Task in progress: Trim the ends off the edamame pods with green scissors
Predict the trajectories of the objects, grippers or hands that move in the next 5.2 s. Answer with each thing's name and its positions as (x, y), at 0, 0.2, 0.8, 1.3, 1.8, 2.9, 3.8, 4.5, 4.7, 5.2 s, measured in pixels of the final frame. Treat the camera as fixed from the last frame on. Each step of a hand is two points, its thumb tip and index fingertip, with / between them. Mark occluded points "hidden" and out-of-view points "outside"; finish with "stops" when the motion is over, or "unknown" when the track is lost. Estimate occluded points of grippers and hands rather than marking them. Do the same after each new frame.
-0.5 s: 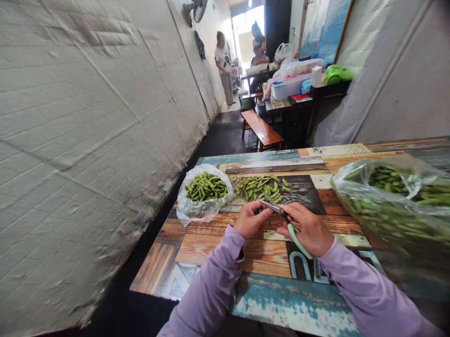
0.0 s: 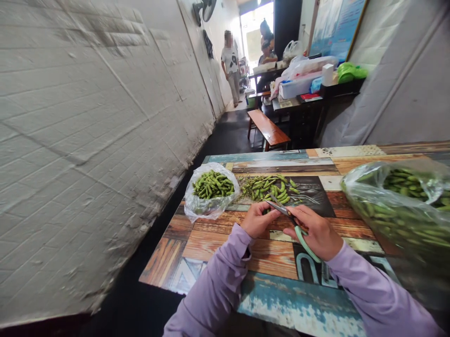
green-handled scissors: (292, 220) (292, 218) (291, 216) (291, 217) (291, 216) (303, 210) (315, 205) (316, 205) (318, 204) (323, 203)
green edamame pod: (267, 211) (266, 209) (263, 205) (265, 208) (267, 208) (258, 205) hidden hidden hidden hidden
loose pile of edamame pods: (274, 189) (274, 189) (274, 189) (274, 189) (274, 189) (274, 189) (274, 189) (285, 190) (287, 196) (290, 195)
left hand: (284, 211)/(285, 212) (281, 209)/(278, 213) (275, 205)/(274, 204) (278, 209)/(274, 207) (278, 209)/(273, 206) (263, 200)/(258, 197) (251, 197)/(251, 196) (296, 204)/(295, 189) (273, 194)/(275, 183) (277, 192)/(284, 184)
right hand: (288, 229)/(283, 211) (289, 228)/(284, 211) (288, 228)/(284, 209) (288, 228)/(283, 209) (287, 229)/(283, 208) (296, 215)/(296, 200) (306, 207)/(304, 194) (307, 205)/(306, 192) (309, 204)/(308, 191) (313, 202)/(311, 189)

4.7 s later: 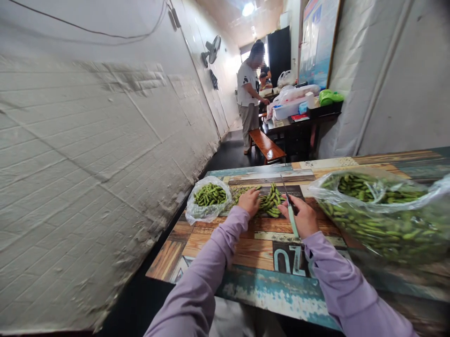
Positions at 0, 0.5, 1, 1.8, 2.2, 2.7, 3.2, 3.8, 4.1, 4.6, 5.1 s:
green-handled scissors: (289, 206) (292, 206) (289, 205) (290, 206) (290, 208) (290, 207) (289, 206) (284, 211) (282, 211) (279, 213) (273, 217)
left hand: (260, 202)/(262, 192) (264, 200)/(270, 193) (287, 204)/(286, 194) (258, 193)/(263, 193) (245, 207)/(246, 207) (248, 210)/(247, 208) (261, 217)/(258, 218) (234, 222)/(232, 223) (248, 223)/(248, 221) (259, 207)/(264, 206) (256, 211)/(252, 212)
right hand: (281, 206)/(283, 196) (283, 204)/(284, 195) (282, 205)/(283, 197) (281, 205)/(283, 196) (281, 206)/(282, 198) (280, 206)/(282, 198) (281, 207)/(282, 199) (276, 213)/(276, 204) (274, 214)/(275, 204) (274, 217)/(273, 205) (270, 223)/(268, 209)

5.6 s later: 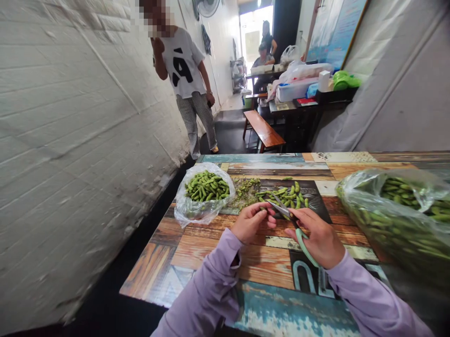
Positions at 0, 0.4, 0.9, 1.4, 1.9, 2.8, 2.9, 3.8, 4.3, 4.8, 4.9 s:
green-handled scissors: (294, 223) (291, 224) (291, 228) (290, 228) (291, 229) (290, 225) (290, 225) (290, 226) (290, 226) (300, 218) (307, 217)
left hand: (271, 212)/(273, 210) (275, 214)/(271, 213) (281, 220)/(277, 219) (282, 220)/(277, 221) (279, 219)/(275, 221) (276, 215)/(269, 211) (276, 216)/(270, 212) (277, 216)/(273, 215) (276, 217)/(273, 214) (278, 215)/(277, 213) (277, 214)/(276, 211)
right hand: (289, 230)/(286, 212) (287, 234)/(283, 214) (285, 237)/(282, 215) (285, 237)/(280, 216) (284, 237)/(280, 216) (283, 235)/(281, 212) (284, 235)/(282, 212) (283, 238)/(281, 215) (284, 238)/(281, 215) (291, 224)/(292, 207) (297, 218)/(298, 202)

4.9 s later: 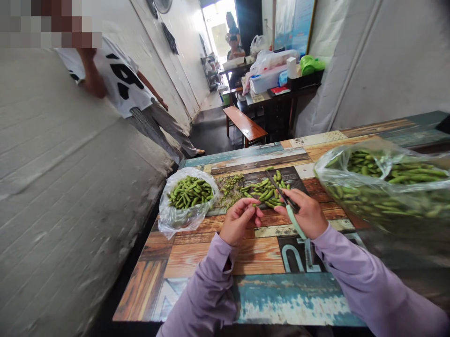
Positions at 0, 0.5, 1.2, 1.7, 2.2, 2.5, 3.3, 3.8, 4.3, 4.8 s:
green-handled scissors: (287, 204) (293, 198) (291, 199) (287, 203) (281, 207) (278, 208) (274, 213) stops
green edamame pod: (254, 205) (258, 208) (262, 206) (263, 206) (257, 205) (257, 209) (253, 211) stops
left hand: (257, 208)/(257, 205) (261, 206)/(264, 207) (267, 206)/(264, 211) (265, 208)/(269, 207) (264, 209)/(265, 205) (255, 203)/(263, 205) (264, 209)/(268, 207) (264, 209)/(267, 213) stops
right hand: (277, 207)/(277, 192) (283, 200)/(284, 186) (283, 200)/(283, 187) (279, 206)/(278, 192) (274, 216)/(273, 199) (274, 217)/(272, 200) (273, 223)/(266, 204) (273, 225)/(266, 207) (273, 229)/(266, 208) (273, 229)/(266, 207)

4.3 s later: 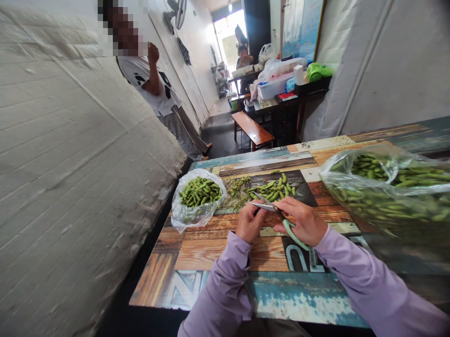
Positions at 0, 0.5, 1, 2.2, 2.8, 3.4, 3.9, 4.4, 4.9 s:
green-handled scissors: (279, 213) (280, 213) (281, 212) (280, 213) (280, 214) (281, 210) (283, 205) (278, 213) (279, 214)
left hand: (268, 208)/(269, 213) (269, 209)/(271, 213) (269, 209)/(272, 206) (268, 207)/(271, 211) (268, 208)/(272, 211) (266, 207)/(269, 205) (261, 203)/(266, 199) (265, 208)/(263, 205) (266, 208)/(264, 206)
right hand: (277, 228)/(271, 207) (277, 228)/(271, 207) (278, 219)/(274, 205) (278, 224)/(271, 207) (277, 227)/(270, 205) (278, 217)/(275, 203) (279, 215)/(277, 200) (276, 225)/(271, 205) (276, 225)/(270, 207)

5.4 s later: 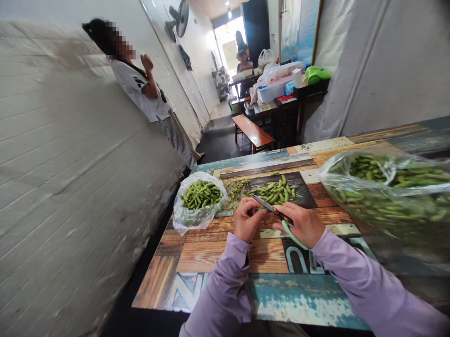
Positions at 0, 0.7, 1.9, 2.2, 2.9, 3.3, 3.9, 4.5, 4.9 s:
green-handled scissors: (278, 215) (278, 215) (278, 215) (280, 214) (296, 202) (293, 202) (289, 206) (282, 211) (281, 213)
left hand: (266, 209)/(263, 208) (253, 201)/(250, 202) (266, 208)/(265, 206) (266, 207)/(266, 208) (249, 200)/(249, 199) (254, 201)/(257, 197) (257, 198)/(256, 201) (266, 205)/(262, 203) (270, 207)/(267, 206)
right hand: (276, 224)/(272, 209) (276, 227)/(271, 209) (275, 226)/(270, 208) (277, 225)/(271, 209) (287, 204)/(286, 191) (284, 206)/(284, 193) (281, 211)/(280, 198) (278, 223)/(274, 205) (277, 224)/(272, 206)

